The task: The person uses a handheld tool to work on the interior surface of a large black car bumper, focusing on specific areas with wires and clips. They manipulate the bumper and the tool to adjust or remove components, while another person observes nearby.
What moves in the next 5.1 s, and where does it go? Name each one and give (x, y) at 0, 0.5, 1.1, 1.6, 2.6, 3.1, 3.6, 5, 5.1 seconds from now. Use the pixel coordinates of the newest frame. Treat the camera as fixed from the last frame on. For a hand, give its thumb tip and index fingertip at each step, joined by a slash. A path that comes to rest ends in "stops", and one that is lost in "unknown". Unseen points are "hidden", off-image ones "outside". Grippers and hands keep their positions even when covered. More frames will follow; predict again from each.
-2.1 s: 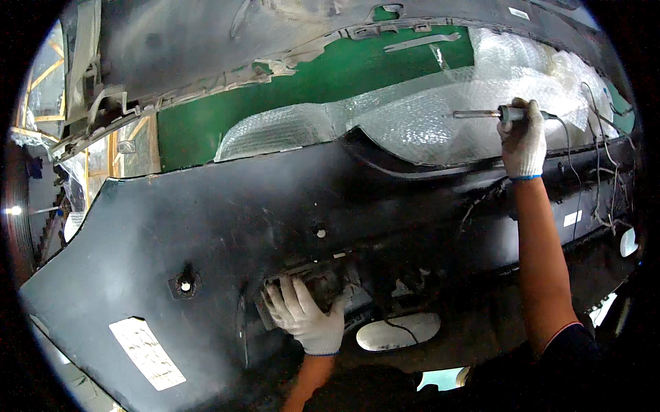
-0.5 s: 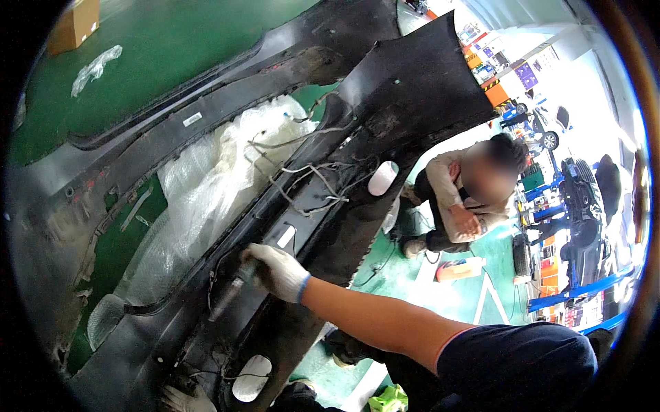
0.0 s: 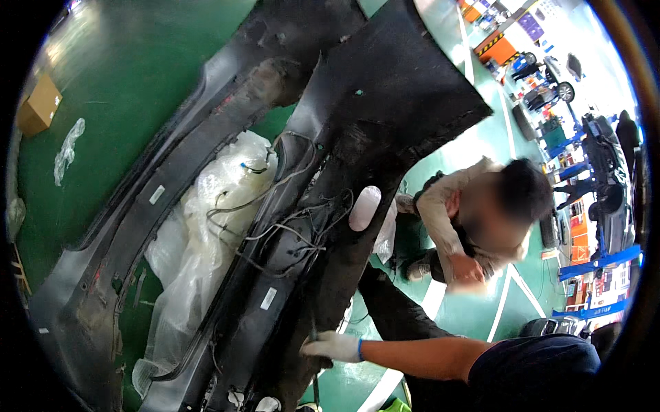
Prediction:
corded soldering iron: (312, 340) (328, 287) (329, 277) (325, 286) (325, 290) (326, 292) (296, 347) (210, 373) (210, 373)
large black car bumper with wiring: (258, 319) (259, 337) (260, 327) (269, 320) (281, 299) (270, 329) (260, 335) (234, 367) (234, 367)
left hand: outside (273, 253)/(254, 258) (272, 160)/(262, 156) (280, 154)/(272, 151) (281, 148)/(270, 152) (245, 287)/(224, 290) outside outside outside
right hand: (303, 349)/(300, 351) (319, 285)/(321, 297) (322, 275)/(326, 287) (316, 279)/(329, 294) (329, 281)/(330, 291) (323, 276)/(324, 280) (293, 338)/(290, 333) (202, 356)/(204, 361) (202, 356)/(204, 361)

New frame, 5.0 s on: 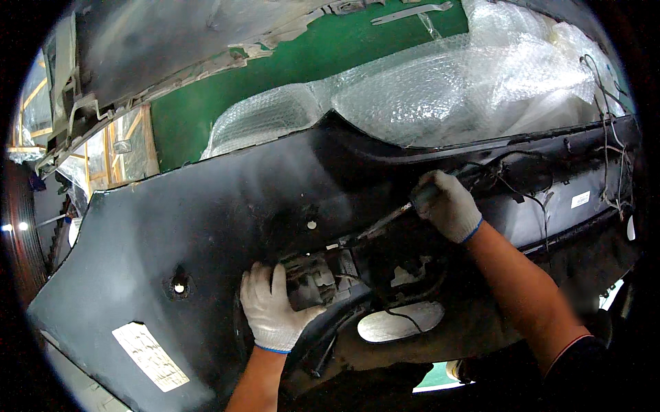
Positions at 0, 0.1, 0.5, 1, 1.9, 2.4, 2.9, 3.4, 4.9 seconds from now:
corded soldering iron: (406, 207) (408, 207) (408, 204) (399, 206) (401, 222) (391, 237) (347, 231) (328, 244) (325, 236)
left hand: (324, 307)/(280, 266) (325, 307)/(279, 267) (323, 307)/(279, 265) (318, 306)/(281, 258) (316, 303)/(291, 259) (317, 298)/(295, 255) (316, 296)/(307, 259) stops
right hand: (437, 173)/(420, 182) (438, 173)/(420, 181) (436, 171)/(421, 180) (430, 173)/(417, 178) (407, 210)/(398, 210) (391, 242)/(386, 232) (352, 236)/(347, 223) (328, 249)/(324, 237) (320, 243)/(320, 228)

